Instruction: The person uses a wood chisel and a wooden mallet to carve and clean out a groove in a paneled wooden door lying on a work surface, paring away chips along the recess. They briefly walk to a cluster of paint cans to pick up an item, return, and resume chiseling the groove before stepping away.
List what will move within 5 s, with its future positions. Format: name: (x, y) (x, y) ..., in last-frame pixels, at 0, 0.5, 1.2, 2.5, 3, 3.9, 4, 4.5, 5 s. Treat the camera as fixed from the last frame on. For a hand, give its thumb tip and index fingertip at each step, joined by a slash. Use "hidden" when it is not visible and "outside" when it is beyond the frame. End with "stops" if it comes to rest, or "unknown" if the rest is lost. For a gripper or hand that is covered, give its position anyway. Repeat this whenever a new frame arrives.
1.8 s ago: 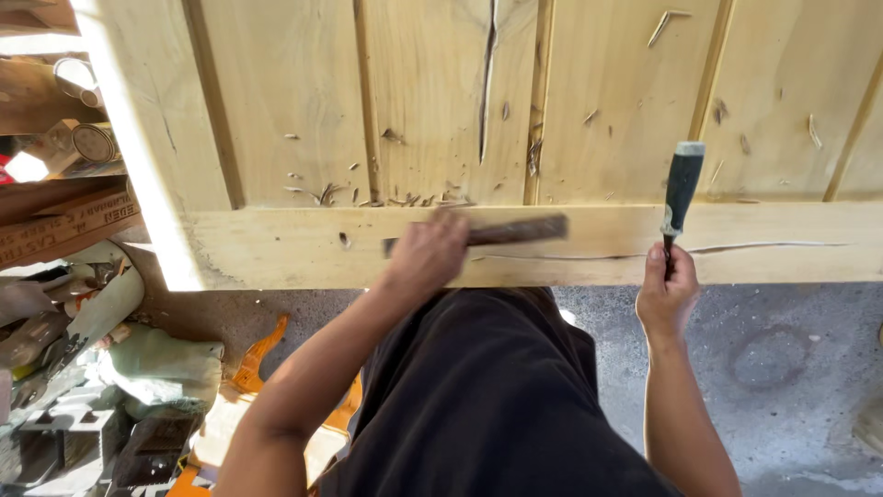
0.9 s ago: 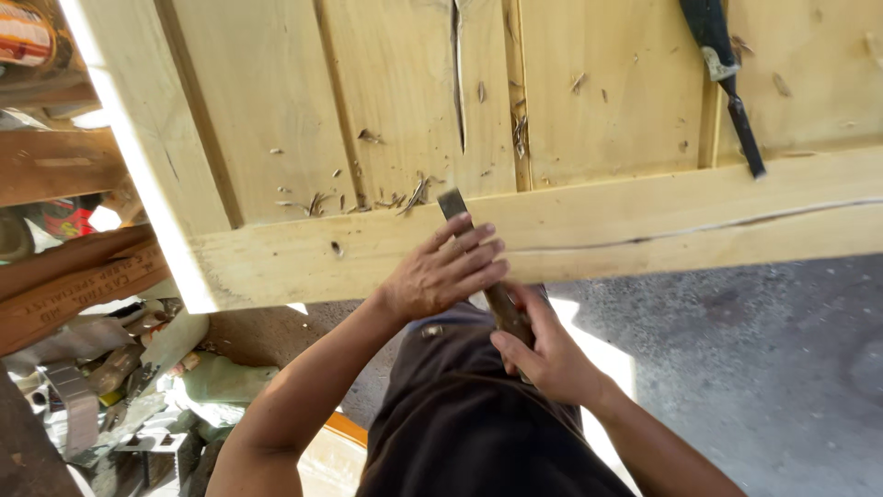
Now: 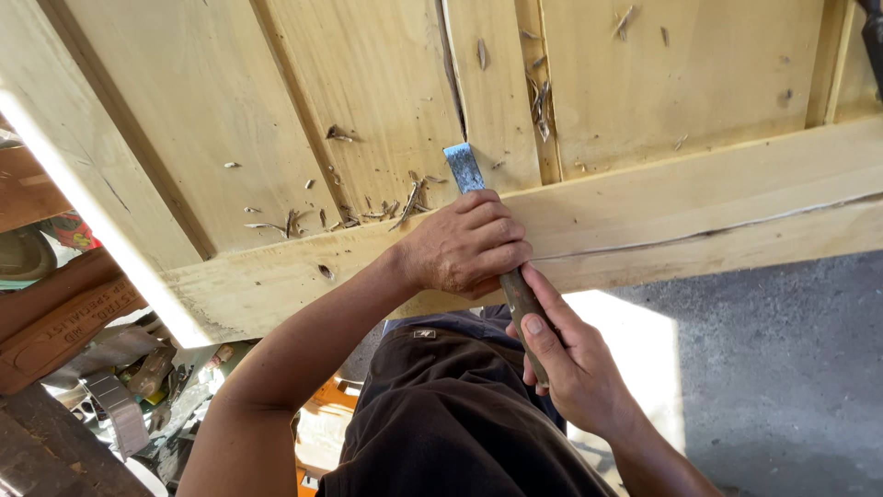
wooden-handled chisel: (501, 260) (485, 218) (496, 224) (669, 116) (498, 206) (474, 154) (472, 181) (459, 168) (450, 141)
left hand: (509, 272)/(526, 249) (521, 228)/(505, 217) (497, 218)/(512, 207) unknown
right hand: (531, 314)/(528, 265) (509, 273)/(504, 218) (527, 293)/(523, 238) (633, 235)/(687, 161) (519, 275)/(526, 212) (469, 234)/(492, 177) (471, 252)/(493, 194) (458, 240)/(481, 181) (441, 215)/(467, 163)

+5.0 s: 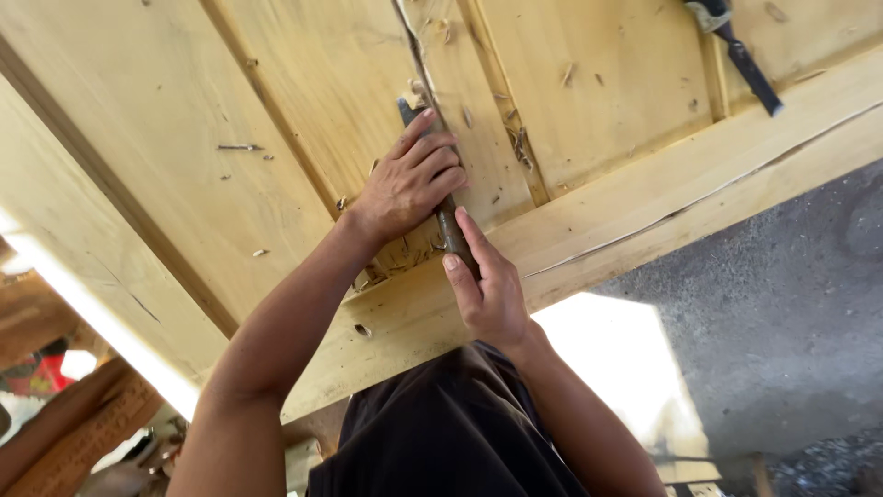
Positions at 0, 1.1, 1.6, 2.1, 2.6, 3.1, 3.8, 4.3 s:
wooden-handled chisel: (441, 197) (513, 230) (499, 235) (469, 216) (476, 202) (600, 128) (501, 280) (492, 275)
right hand: (451, 260)/(462, 212) (536, 304)/(538, 255) (534, 278)/(517, 234) (492, 268)/(485, 218) (496, 257)/(491, 209) (582, 239)/(613, 176) (512, 343)/(517, 287) (492, 336)/(505, 278)

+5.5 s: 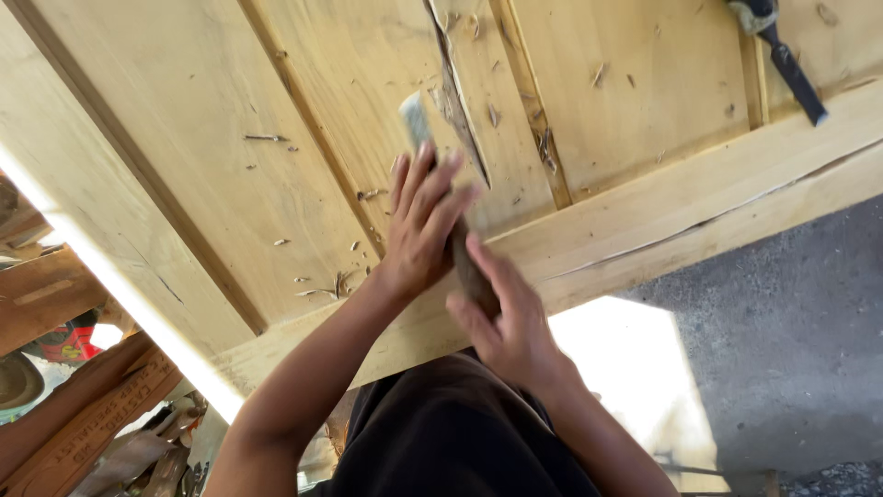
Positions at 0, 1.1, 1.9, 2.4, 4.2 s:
wooden-handled chisel: (448, 207) (510, 261) (530, 242) (482, 217) (553, 229)
left hand: (469, 216)/(476, 188) (504, 254)/(522, 232) (462, 163)/(471, 134) (479, 218)/(491, 179) (487, 203)/(502, 185)
right hand: (466, 303)/(480, 245) (535, 307)/(526, 261) (540, 314)/(552, 256) (477, 294)/(498, 238) (570, 280)/(567, 223)

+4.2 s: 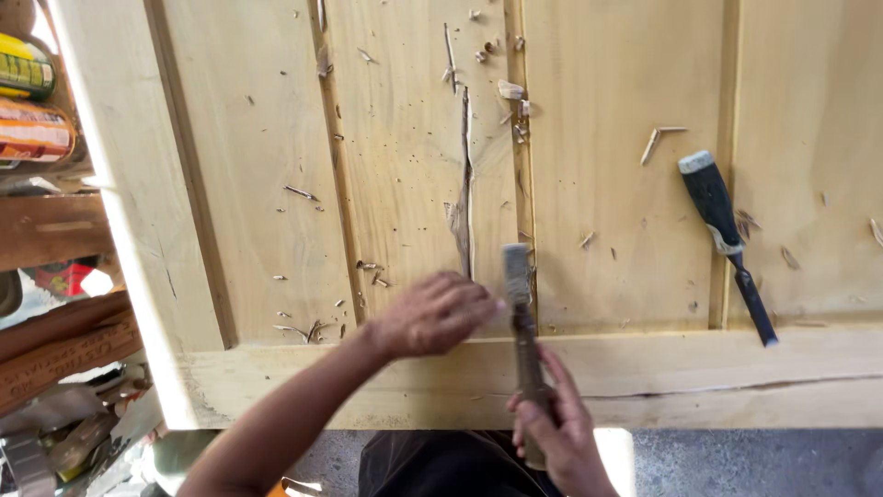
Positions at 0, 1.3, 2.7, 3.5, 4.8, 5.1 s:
wooden-handled chisel: (526, 348) (478, 256) (486, 312) (539, 275) (560, 261) (560, 259)
black-handled chisel: (727, 242) (727, 242) (727, 242) (732, 375) outside (660, 482)
left hand: (472, 308)/(489, 299) (468, 234)/(477, 200) (498, 327)/(511, 305) (571, 280)/(544, 271) (593, 249)/(555, 251) (591, 246)/(560, 244)
right hand: (525, 403)/(541, 346) (485, 303)/(493, 264) (519, 347)/(506, 310) (692, 407)/(705, 401) outside (650, 467)/(596, 454)

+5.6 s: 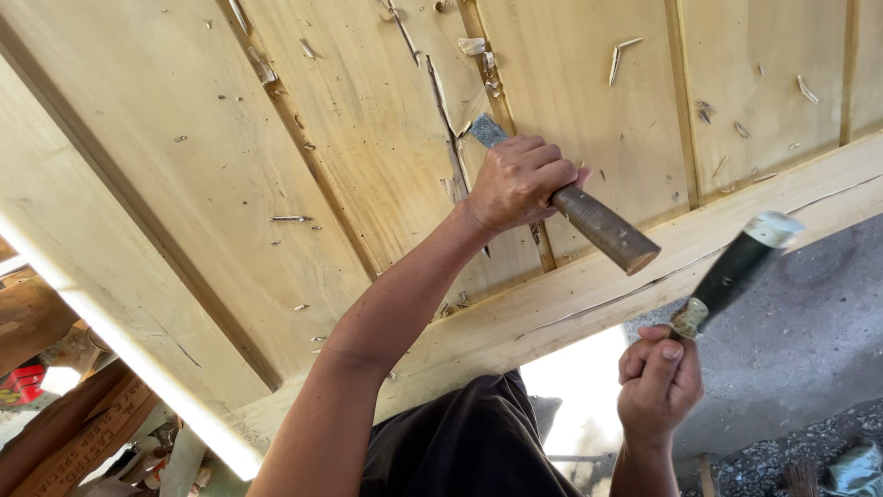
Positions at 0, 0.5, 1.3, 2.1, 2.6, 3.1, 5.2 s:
wooden-handled chisel: (559, 193) (574, 172) (548, 197) (578, 157) (522, 204) (366, 87) (390, 63)
black-handled chisel: (704, 304) (840, 421) (785, 308) (841, 352) (727, 246) (821, 226) outside
left hand: (588, 173)/(556, 181) (599, 146)/(570, 160) (583, 176)/(551, 187) (604, 134)/(580, 147) (524, 210)/(504, 169) (420, 106)/(395, 92) (445, 78)/(407, 60)
right hand: (670, 342)/(641, 337) outside/(793, 400) (728, 332)/(695, 329) (778, 345)/(743, 321) (687, 281)/(662, 287) (766, 259)/(733, 266) outside

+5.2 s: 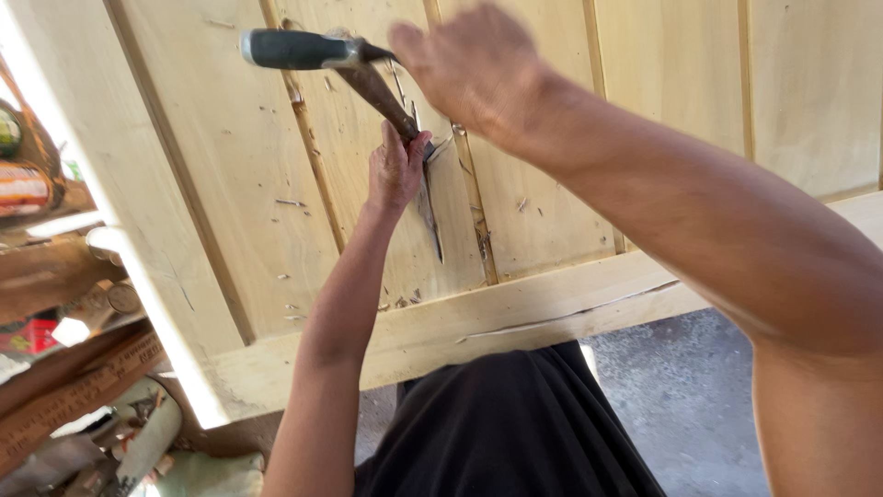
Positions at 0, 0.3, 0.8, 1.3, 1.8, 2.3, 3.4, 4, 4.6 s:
wooden-handled chisel: (390, 108) (405, 194) (379, 100) (399, 103) (399, 99) (393, 105) (503, 206) (430, 278) (498, 261)
black-handled chisel: (345, 52) (336, 79) (518, 51) (439, 68) (379, 80) (395, 44) (634, 292) (594, 297) (601, 228)
left hand: (430, 125)/(403, 108) (442, 182)/(439, 169) (427, 117)/(411, 109) (437, 125)/(418, 99) (440, 128)/(422, 107) (439, 122)/(425, 111) (480, 210)/(486, 175) (425, 287)/(417, 274) (490, 268)/(493, 254)
right hand: (419, 27)/(420, 24) (452, 75)/(439, 56) (523, 63)/(515, 58) (464, 17)/(475, 15) (463, 73)/(459, 57) (453, 42)/(448, 17) (601, 325)/(596, 326) (570, 333)/(566, 333) (590, 271)/(602, 266)

